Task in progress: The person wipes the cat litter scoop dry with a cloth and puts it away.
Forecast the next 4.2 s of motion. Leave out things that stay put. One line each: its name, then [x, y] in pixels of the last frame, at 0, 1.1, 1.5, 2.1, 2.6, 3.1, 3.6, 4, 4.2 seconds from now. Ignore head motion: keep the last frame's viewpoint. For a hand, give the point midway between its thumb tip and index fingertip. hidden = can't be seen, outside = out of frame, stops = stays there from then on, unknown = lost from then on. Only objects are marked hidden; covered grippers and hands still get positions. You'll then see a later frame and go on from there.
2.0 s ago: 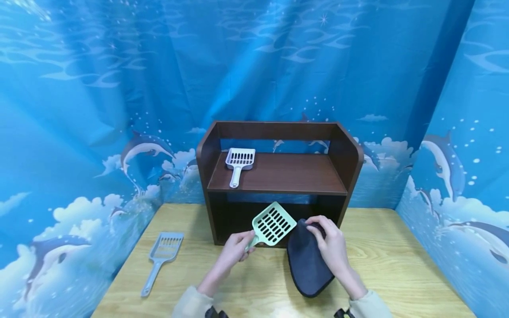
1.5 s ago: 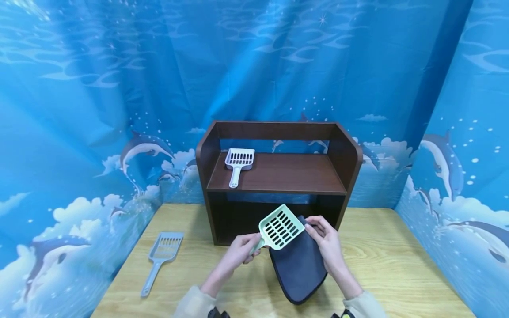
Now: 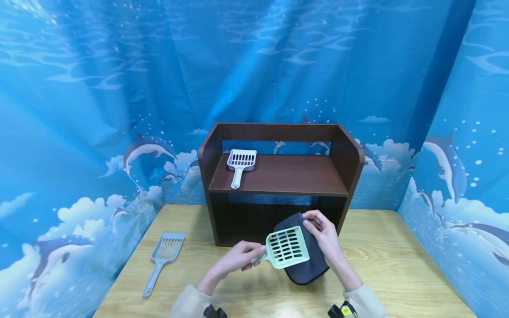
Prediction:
green litter scoop: [283, 248] [287, 258] [281, 254] [279, 242] [271, 229] [281, 238] [274, 230] [270, 230] [270, 229]
dark cloth: [309, 256] [315, 256] [314, 254] [300, 260] [290, 262] [295, 261] [291, 255] [288, 257] [285, 260]
left hand: [263, 257] [266, 259] [261, 256] [260, 249] [257, 239] [264, 248] [261, 242] stops
right hand: [302, 220] [276, 235] [287, 229] [299, 217] [301, 226] [300, 215] [300, 219] [302, 225] [296, 229]

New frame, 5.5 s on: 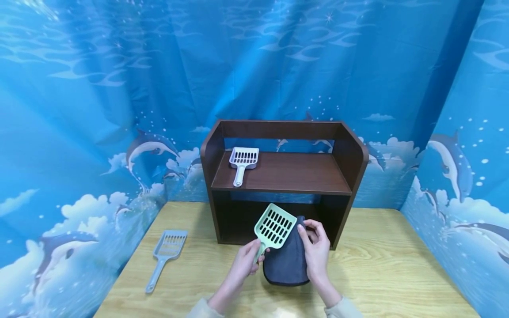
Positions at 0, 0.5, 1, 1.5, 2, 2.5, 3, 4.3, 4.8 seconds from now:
green litter scoop: [273, 230] [275, 238] [280, 244] [277, 240] [272, 235] [271, 224] [275, 196] [277, 163] [278, 163]
dark cloth: [287, 257] [295, 260] [296, 264] [295, 263] [304, 262] stops
left hand: [264, 244] [261, 249] [264, 253] [262, 250] [257, 247] [253, 235] [257, 206] [278, 170] [274, 167]
right hand: [301, 224] [299, 223] [296, 222] [302, 227] [309, 231] stops

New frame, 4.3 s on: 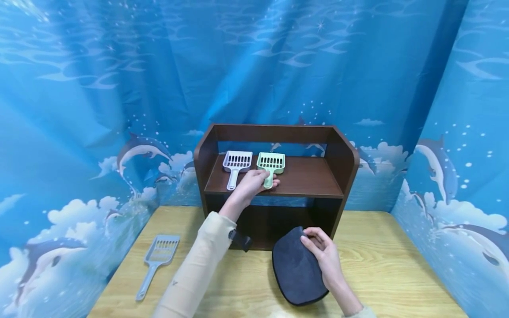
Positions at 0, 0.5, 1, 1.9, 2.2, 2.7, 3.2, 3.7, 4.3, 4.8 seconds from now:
pale blue litter scoop: [159, 256] [159, 256] [159, 256] [159, 256] [159, 256] [160, 256] [161, 259] [173, 252] [205, 251] [233, 250]
dark cloth: [298, 268] [298, 269] [298, 268] [298, 268] [299, 268] [298, 267] [299, 268] [300, 266] [301, 262] [301, 255]
left hand: [272, 173] [268, 170] [244, 172] [160, 224] [143, 248] [146, 270] [154, 271] [163, 268] [190, 266] [217, 263]
right hand: [302, 235] [302, 237] [303, 236] [301, 236] [301, 236] [300, 236] [302, 237] [303, 235] [303, 233] [304, 223]

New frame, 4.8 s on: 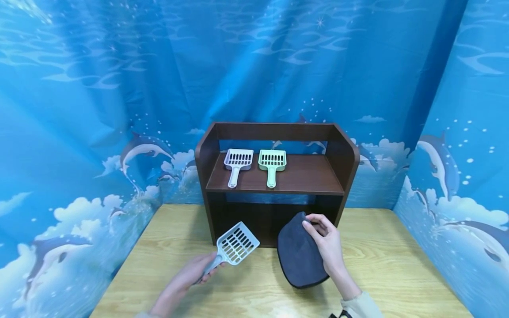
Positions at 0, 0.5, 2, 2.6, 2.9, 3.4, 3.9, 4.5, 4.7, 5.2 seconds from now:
pale blue litter scoop: [234, 246] [255, 242] [268, 240] [272, 239] [267, 233] [272, 237] [273, 233] [266, 229] [266, 232] [268, 233]
dark cloth: [301, 252] [294, 238] [300, 223] [308, 227] [312, 236] [301, 257] [308, 226] [299, 226] [297, 227] [304, 252]
left hand: [219, 259] [242, 254] [262, 249] [263, 249] [256, 245] [260, 247] [267, 244] [258, 241] stops
right hand: [304, 220] [296, 212] [268, 233] [281, 223] [282, 229] [288, 221] [273, 223] [272, 241] [277, 243] [287, 231]

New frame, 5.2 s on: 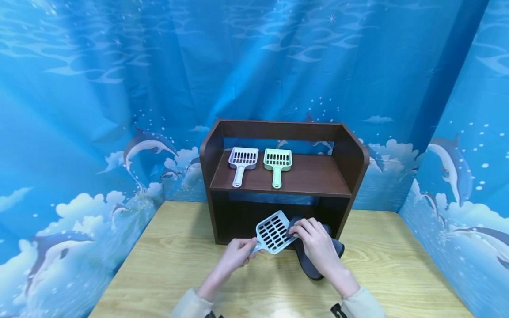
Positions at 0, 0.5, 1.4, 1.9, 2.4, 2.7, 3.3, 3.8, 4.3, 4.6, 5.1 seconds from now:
pale blue litter scoop: [273, 235] [271, 230] [282, 235] [286, 240] [284, 255] [289, 261] [281, 250] [279, 231] [277, 226] [276, 224] [277, 231]
dark cloth: [309, 254] [305, 257] [295, 261] [299, 265] [316, 257] [319, 259] [315, 254] [295, 255] [292, 253] [286, 269] [295, 259]
left hand: [259, 245] [257, 241] [266, 246] [269, 249] [263, 261] [264, 265] [261, 256] [265, 245] [267, 241] [267, 240] [266, 247]
right hand: [292, 232] [309, 221] [303, 218] [305, 222] [292, 224] [281, 233] [298, 220] [306, 220] [306, 223] [291, 238] [302, 227]

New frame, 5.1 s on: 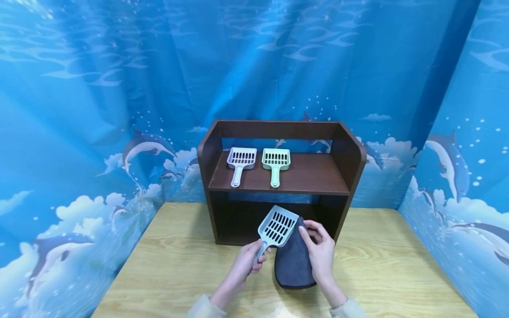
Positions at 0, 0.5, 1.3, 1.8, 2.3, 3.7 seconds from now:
pale blue litter scoop: [276, 230] [276, 224] [277, 230] [286, 229] [302, 212] [311, 167]
dark cloth: [294, 258] [285, 275] [300, 258] [307, 261] [313, 261] [324, 265]
left hand: [266, 246] [267, 240] [265, 245] [270, 240] [285, 224] [311, 173]
right hand: [301, 226] [287, 242] [308, 226] [316, 229] [323, 229] [333, 234]

